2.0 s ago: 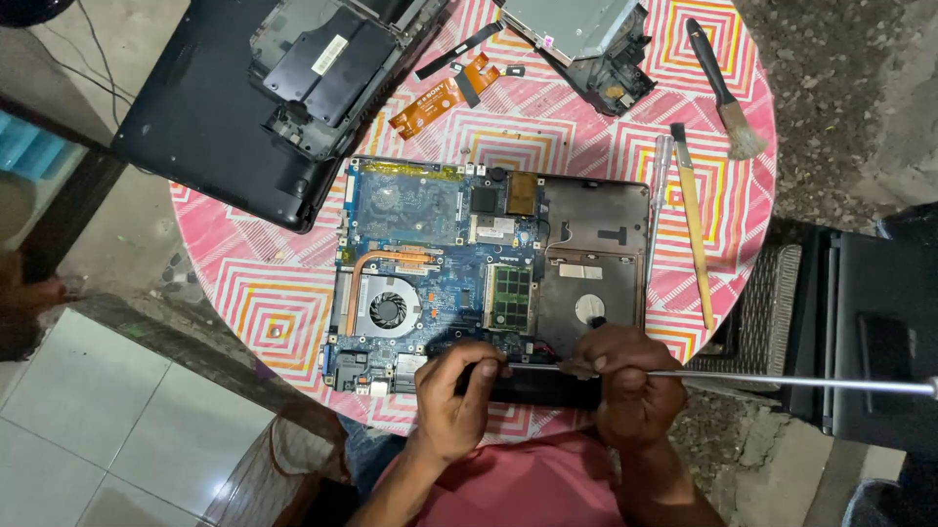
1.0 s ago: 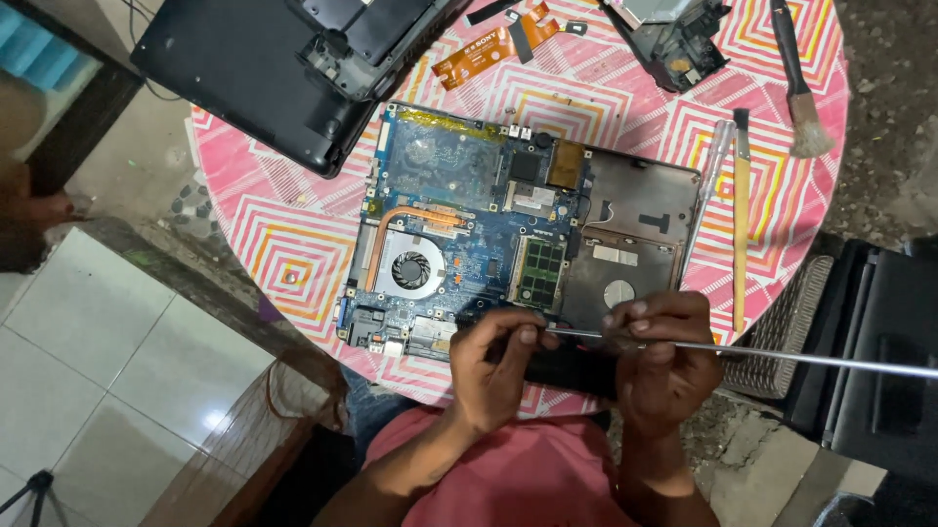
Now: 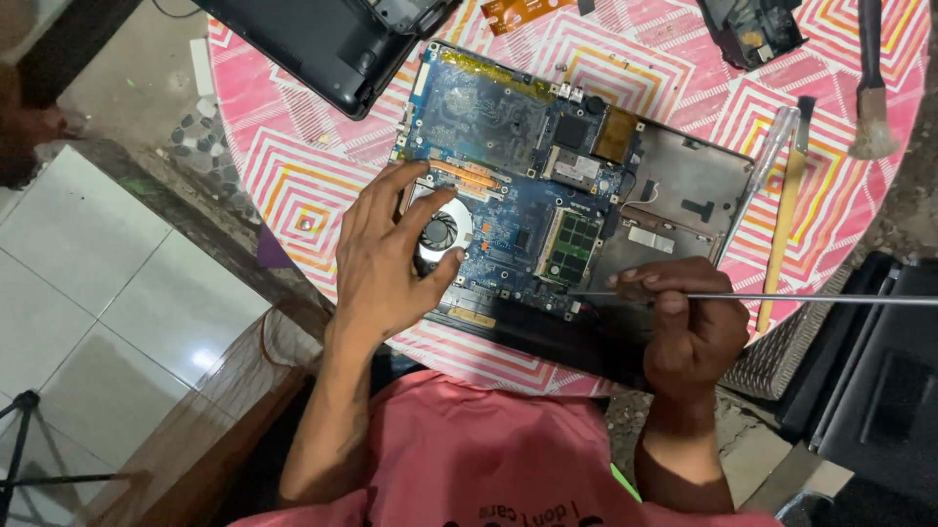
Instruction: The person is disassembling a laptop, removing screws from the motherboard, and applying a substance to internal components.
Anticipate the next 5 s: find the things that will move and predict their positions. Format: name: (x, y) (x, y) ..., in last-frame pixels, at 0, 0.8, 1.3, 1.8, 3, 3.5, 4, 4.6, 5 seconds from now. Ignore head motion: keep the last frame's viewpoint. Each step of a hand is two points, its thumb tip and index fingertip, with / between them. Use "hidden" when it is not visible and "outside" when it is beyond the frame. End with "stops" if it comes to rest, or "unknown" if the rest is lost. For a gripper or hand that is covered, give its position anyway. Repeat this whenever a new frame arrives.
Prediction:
long screwdriver with blue and white handle: (821, 297) (779, 290) (746, 274) (638, 150) (582, 162) (613, 149) (603, 153) (552, 145) (547, 173)
left hand: (455, 255)/(453, 197) (457, 252)/(451, 198) (374, 215)/(398, 199) (348, 227)/(387, 203) (344, 229)/(391, 216) (349, 229)/(393, 216) (316, 238)/(387, 210) (334, 232)/(394, 213) (336, 230)/(394, 213)
right hand: (678, 288)/(647, 290) (566, 289)/(552, 289) (579, 284)/(561, 285) (463, 255)/(455, 254) (423, 260)/(417, 268) (445, 256)/(444, 258) (433, 257)/(424, 262) (415, 259)/(411, 265) (410, 270)/(423, 270)

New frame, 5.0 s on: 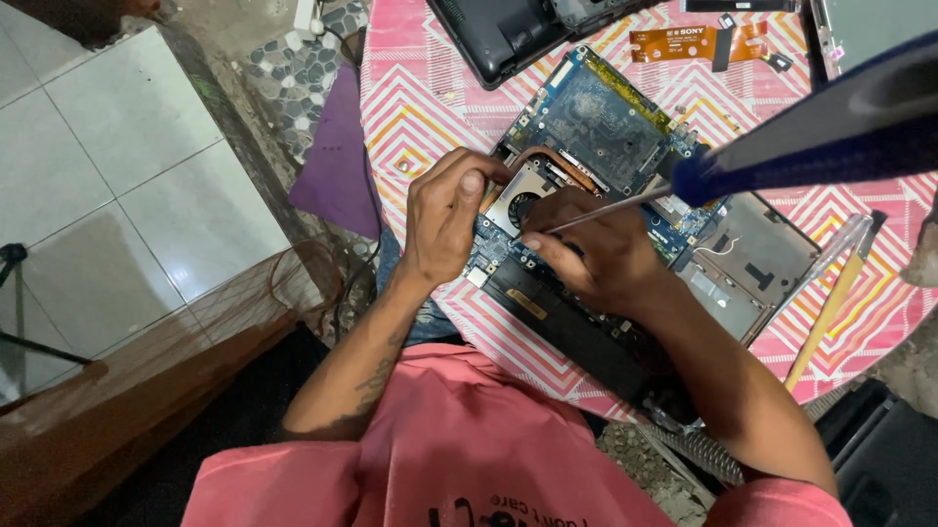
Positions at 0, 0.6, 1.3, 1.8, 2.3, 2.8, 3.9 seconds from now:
long screwdriver with blue and white handle: (689, 181) (657, 183) (570, 197) (624, 171) (630, 142) (710, 219) (753, 191)
left hand: (470, 170)/(514, 178) (586, 242)/(586, 218) (639, 266)/(591, 94) (714, 238)/(714, 85) (692, 206)/(697, 124) (736, 158)/(744, 181) (669, 215)/(688, 186)
right hand: (521, 230)/(528, 236) (525, 224)/(544, 230) (536, 243)/(533, 221) (539, 238)/(547, 228) (546, 236)/(568, 243) outside (917, 239)/outside

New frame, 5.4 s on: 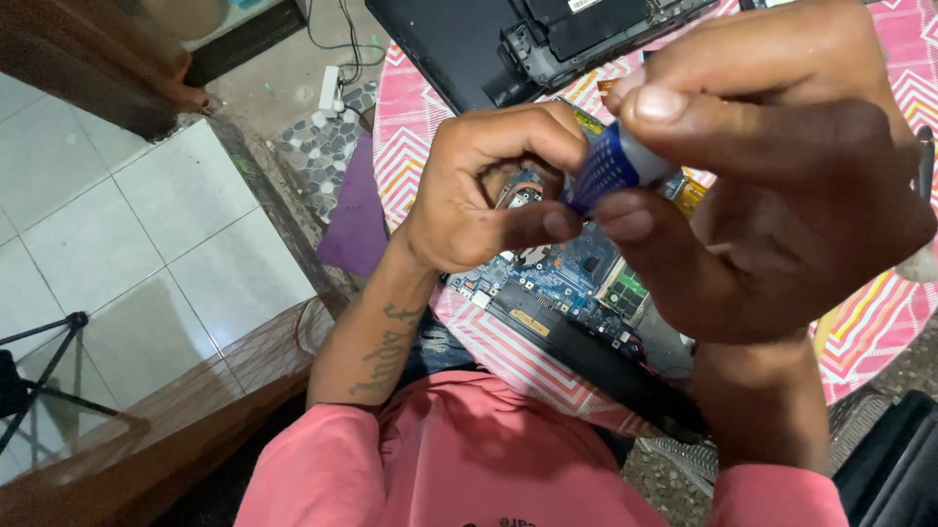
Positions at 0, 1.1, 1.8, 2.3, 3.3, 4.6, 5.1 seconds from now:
long screwdriver with blue and white handle: (594, 183) (581, 185) (897, 281) (893, 361) (907, 397) (791, 365) (788, 364)
left hand: (582, 225)/(591, 181) (566, 232)/(581, 180) (537, 172)/(528, 145) (502, 228)/(491, 204) (502, 216)/(498, 198) (482, 208)/(486, 200) (485, 210)/(487, 205)
right hand: (623, 202)/(665, 114) (685, 245)/(722, 44) (709, 292)/(681, 282) (816, 301)/(799, 293) (806, 289)/(782, 275) (823, 310)/(797, 265) (826, 299)/(802, 271)

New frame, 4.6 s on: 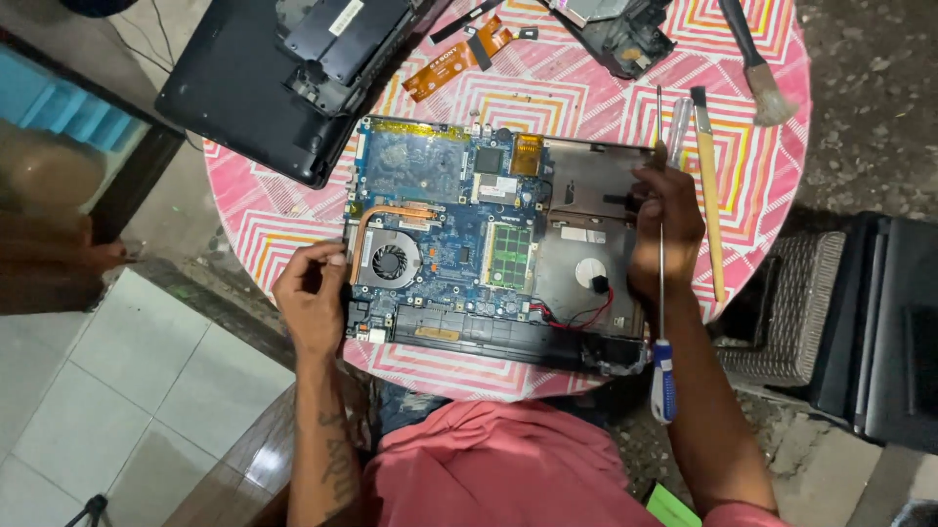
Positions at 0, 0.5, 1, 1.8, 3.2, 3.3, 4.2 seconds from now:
long screwdriver with blue and white handle: (661, 271) (662, 267) (662, 271) (660, 263) (662, 276) (657, 270) (616, 104)
short black cable with yellow tag: (501, 31) (501, 31) (501, 31) (501, 31) (498, 54) (506, 53) (345, 235)
left hand: (340, 253)/(341, 244) (343, 253)/(342, 248) (337, 254)/(342, 250) (334, 252)/(342, 250) (509, 71)/(504, 36) (518, 62)/(519, 39) (336, 236)/(333, 232)
right hand: (654, 210)/(630, 173) (663, 195)/(645, 174) (662, 195)/(651, 182) (659, 192)/(651, 189) (652, 191)/(655, 184) (640, 191)/(645, 184) (688, 106)/(720, 100)

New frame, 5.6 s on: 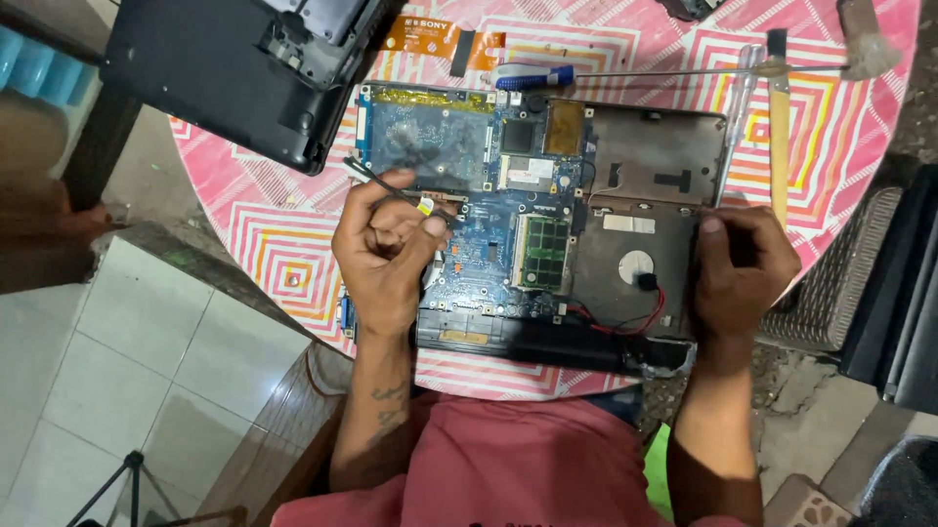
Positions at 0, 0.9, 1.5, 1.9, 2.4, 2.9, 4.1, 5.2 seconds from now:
short black cable with yellow tag: (422, 205) (361, 352) (529, 430) (529, 395) (514, 395) (519, 405) (515, 419) (508, 452)
left hand: (437, 218)/(411, 181) (366, 342)/(386, 322) (543, 457)/(545, 438) (536, 430)/(542, 418) (523, 431)/(537, 421) (533, 439)/(545, 428) (541, 449)/(536, 433) (530, 441)/(534, 414)
right hand: (717, 215)/(710, 215) (574, 399)/(578, 393) (470, 398)/(486, 382) (497, 384)/(519, 364) (495, 390)/(511, 389) (496, 398)/(510, 391) (483, 414)/(503, 398) (525, 427)/(530, 424)

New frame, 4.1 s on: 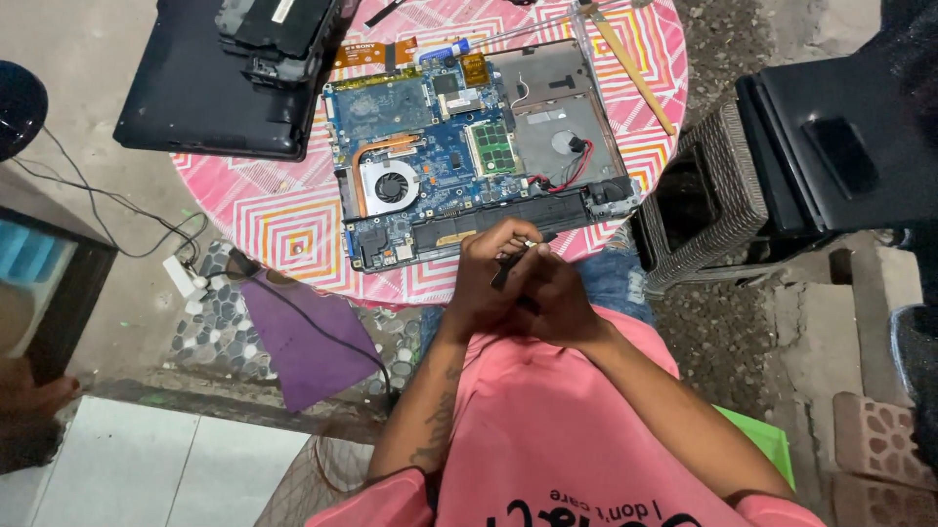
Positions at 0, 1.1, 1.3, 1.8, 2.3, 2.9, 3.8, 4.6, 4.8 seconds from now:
short black cable with yellow tag: (519, 249) (519, 243) (528, 227) (528, 227) (546, 117) (536, 120) (526, 122) stops
left hand: (547, 245)/(539, 241) (535, 239)/(529, 222) (534, 234)/(528, 218) (539, 228)/(529, 212) (549, 142)/(551, 140) (542, 148)/(546, 151) (527, 153)/(533, 157) stops
right hand: (499, 304)/(511, 289) (533, 271)/(536, 267) (550, 223)/(555, 212) (542, 210)/(539, 203) (549, 105)/(542, 102) (531, 108)/(528, 108) (524, 105)/(523, 108) (526, 97)/(519, 101) (525, 99)/(517, 103)

